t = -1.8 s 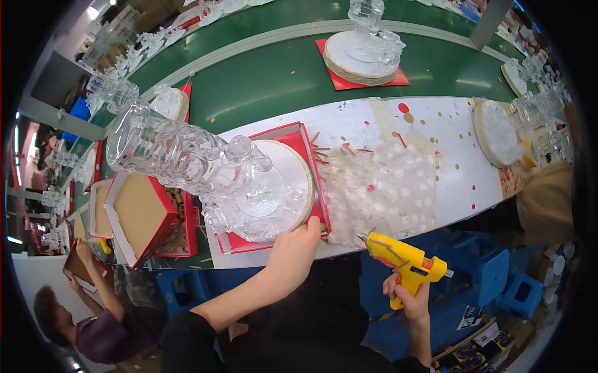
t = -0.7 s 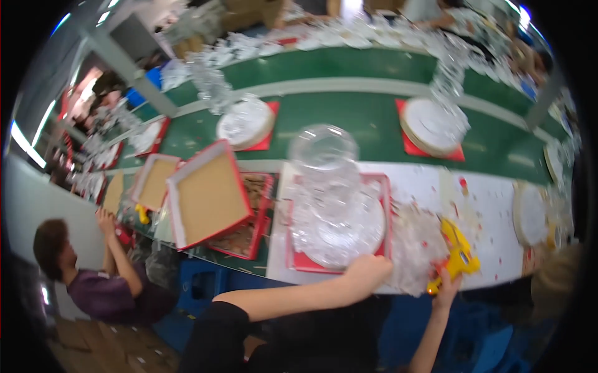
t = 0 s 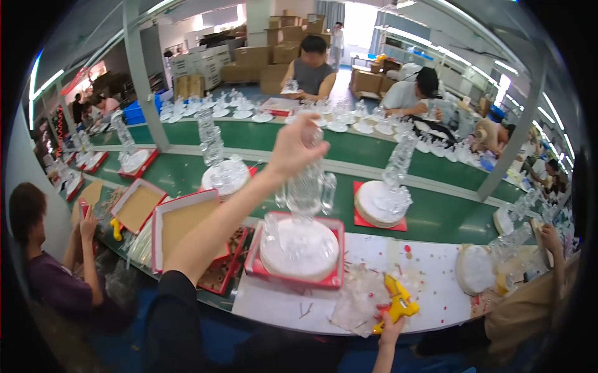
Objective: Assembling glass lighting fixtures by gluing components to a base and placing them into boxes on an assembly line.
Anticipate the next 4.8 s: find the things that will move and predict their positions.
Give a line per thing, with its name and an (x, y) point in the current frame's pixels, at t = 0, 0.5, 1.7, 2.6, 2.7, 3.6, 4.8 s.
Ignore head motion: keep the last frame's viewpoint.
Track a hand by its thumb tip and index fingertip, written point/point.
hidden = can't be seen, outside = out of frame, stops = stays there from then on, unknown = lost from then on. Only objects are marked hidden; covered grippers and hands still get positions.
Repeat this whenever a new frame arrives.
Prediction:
yellow hot glue gun: (398, 300) (400, 300) (389, 307) (327, 305) (327, 305) (373, 303) (329, 354)
glass nutcracker figure on round base: (304, 205) (305, 159) (246, 155) stops
red cardboard box tray: (298, 254) (300, 193) (246, 184) stops
red cardboard box tray: (187, 228) (187, 228) (309, 280) (301, 308) (301, 308) (307, 311) (309, 310)
left hand: (325, 147)/(319, 118) (310, 137)/(299, 113) (302, 291)/(303, 279) (270, 308)/(271, 289) (270, 309)/(271, 289) (272, 309)/(276, 297) (274, 305)/(275, 294)
right hand: (384, 312)/(393, 303) (385, 311)/(393, 304) (371, 324)/(379, 307) (317, 322)/(320, 314) (318, 322)/(320, 314) (363, 318)/(366, 316) (318, 369)/(322, 364)

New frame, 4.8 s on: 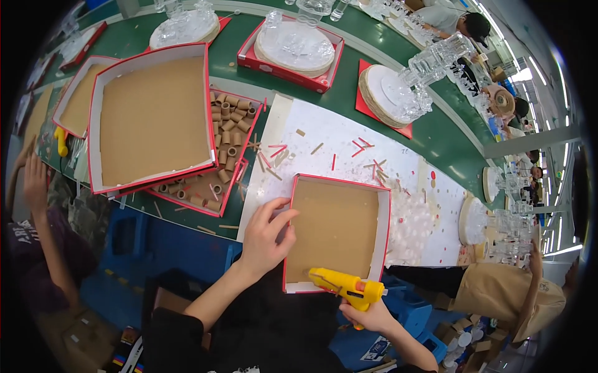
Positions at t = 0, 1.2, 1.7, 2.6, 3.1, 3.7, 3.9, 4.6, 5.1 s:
yellow hot glue gun: (350, 289) (395, 286) (405, 261) (416, 229) (418, 232) (418, 234) (419, 235) (425, 226) (433, 225)
red cardboard box tray: (336, 235) (335, 230) (307, 194) stops
glass nutcracker figure on round base: (181, 21) (181, 21) (181, 21) hidden (338, 160) (356, 172) (349, 176) (311, 167) (334, 179)
small white wired switch: hidden hidden hidden hidden (420, 337) (410, 277) (402, 273) (381, 265) (368, 264)
left hand: (291, 228)/(293, 212) (291, 226)/(293, 208) (218, 12)/outside unknown
right hand: (339, 308)/(343, 301) (382, 301)/(387, 291) (426, 231)/(415, 230) (415, 234)/(410, 233) (414, 234)/(408, 231) (412, 238)/(408, 233) (413, 240)/(408, 235) (428, 232)/(421, 236) (365, 194)/(359, 177)

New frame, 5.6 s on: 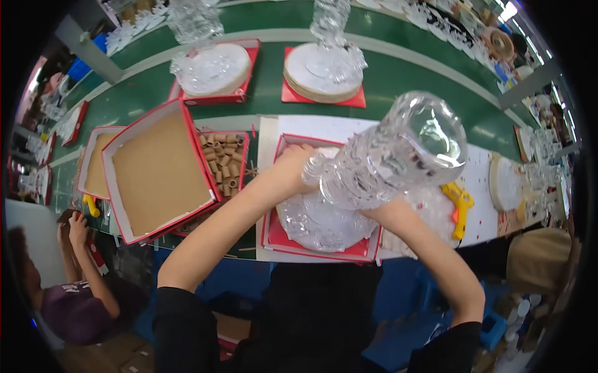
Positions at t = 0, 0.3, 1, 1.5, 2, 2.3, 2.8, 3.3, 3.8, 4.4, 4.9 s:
yellow hot glue gun: (461, 202) (461, 202) (461, 202) (461, 202) (461, 202) (461, 202) (461, 202) (458, 208) (467, 246) (418, 278) (422, 275)
red cardboard box tray: (322, 203) (322, 203) (325, 203) (333, 199) (342, 256) (344, 234) (343, 178) stops
glass nutcracker figure on round base: (350, 182) (355, 177) (356, 183) (374, 179) (367, 281) (379, 230) (369, 145) stops
small cardboard tube: hidden hidden hidden hidden hidden hidden hidden (315, 256) (347, 247) (343, 252) (347, 257)
left hand: (317, 180)/(316, 163) (318, 176)/(320, 163) (292, 274)/(289, 244) (313, 273)/(308, 240) (273, 244)/(308, 238) (247, 253)/(293, 260) (236, 221)/(239, 210) (309, 259)/(312, 250) (340, 246)/(346, 237) (336, 253)/(344, 241) (342, 258)/(347, 246)
right hand: (347, 192)/(341, 168) (346, 189)/(341, 163) (361, 268)/(360, 253) (462, 181)/(472, 133) outside/(555, 275) (498, 180)/(511, 102) (461, 184)/(472, 174) (459, 225)/(458, 230) (457, 287)/(450, 249) (410, 313)/(407, 271) (414, 310)/(409, 270)

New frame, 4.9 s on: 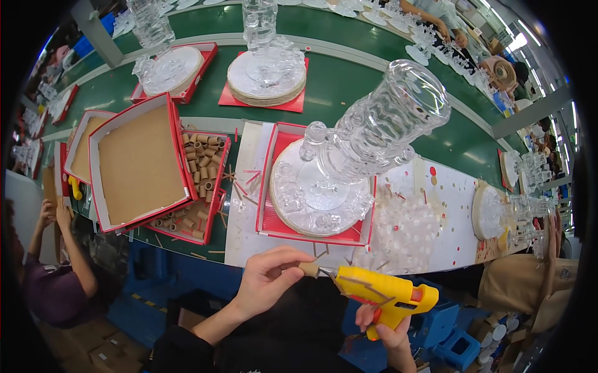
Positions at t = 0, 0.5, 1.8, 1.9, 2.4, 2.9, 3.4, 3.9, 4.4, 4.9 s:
yellow hot glue gun: (389, 294) (387, 294) (423, 231) stops
small cardboard tube: (309, 269) (308, 269) (355, 281) (355, 281) (387, 274) (366, 260) (356, 254) (353, 253) stops
left hand: (304, 271)/(310, 259) (301, 271)/(308, 258) (354, 288)/(357, 276) (354, 287)/(356, 276) (357, 254)/(368, 248) (344, 259)/(355, 247) (341, 258)/(347, 244) stops
right hand: (379, 328)/(376, 287) (377, 328)/(377, 289) (358, 288)/(361, 274) (358, 287)/(358, 277) (392, 275)/(388, 270) (375, 255)/(368, 251) (364, 251)/(357, 246) (360, 251)/(357, 246) (358, 253)/(357, 246) (355, 253)/(356, 246)

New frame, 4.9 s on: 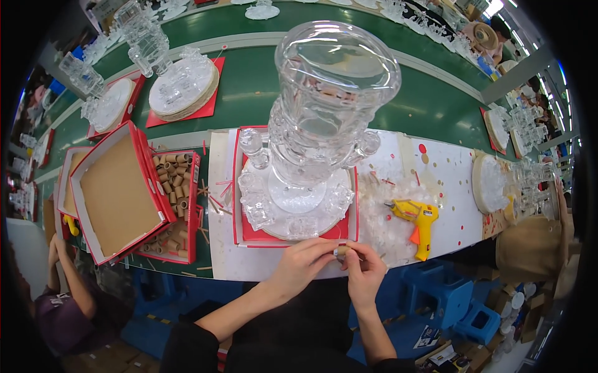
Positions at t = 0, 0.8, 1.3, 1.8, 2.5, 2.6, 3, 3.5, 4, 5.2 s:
yellow hot glue gun: (419, 216) (426, 226) (402, 274) (400, 272) (399, 274) (397, 275) (395, 279) (410, 276) (408, 274) hidden
small cardboard tube: (342, 251) (338, 247) (339, 247) (339, 247) (339, 248) (339, 247) (339, 245) (337, 235) hidden hidden
small white wired switch: (335, 252) (330, 247) (331, 247) (331, 247) (331, 248) (331, 247) (330, 245) (331, 236) hidden hidden
left hand: (332, 257)/(337, 243) (326, 252)/(331, 238) (326, 253)/(332, 238) (325, 254)/(331, 239) (325, 253)/(331, 240) (326, 253)/(331, 239) (327, 251)/(330, 238) (330, 241)/(332, 231) (329, 237)/(331, 233) (346, 162)/(280, 82)
right hand: (346, 252)/(347, 244) (427, 242)/(429, 231) (395, 301)/(393, 272) (390, 298)/(387, 273) (386, 299)/(385, 285) (383, 299)/(383, 285) (377, 299)/(380, 289) (390, 295)/(393, 289) (390, 290)/(390, 289) (405, 228)/(405, 210)

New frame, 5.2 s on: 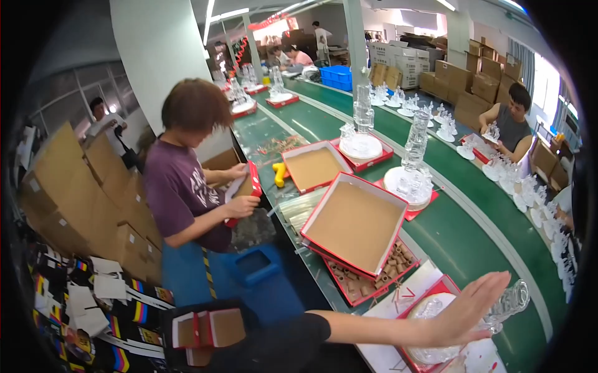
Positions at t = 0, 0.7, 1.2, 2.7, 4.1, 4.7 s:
yellow hot glue gun: hidden hidden outside (438, 356) (461, 367) outside
red cardboard box tray: (437, 331) (468, 251) (459, 240) stops
glass nutcracker figure on round base: (462, 317) (491, 227) (477, 219) stops
red cardboard box tray: (354, 222) (354, 222) (349, 221) (416, 345) stops
left hand: (482, 325)/(499, 282) (507, 223)/(510, 192) (312, 251)/(324, 243) (399, 322)/(418, 301) (399, 322)/(416, 308) (399, 322)/(415, 308)
right hand: outside outside outside (418, 368)/(429, 357) outside outside

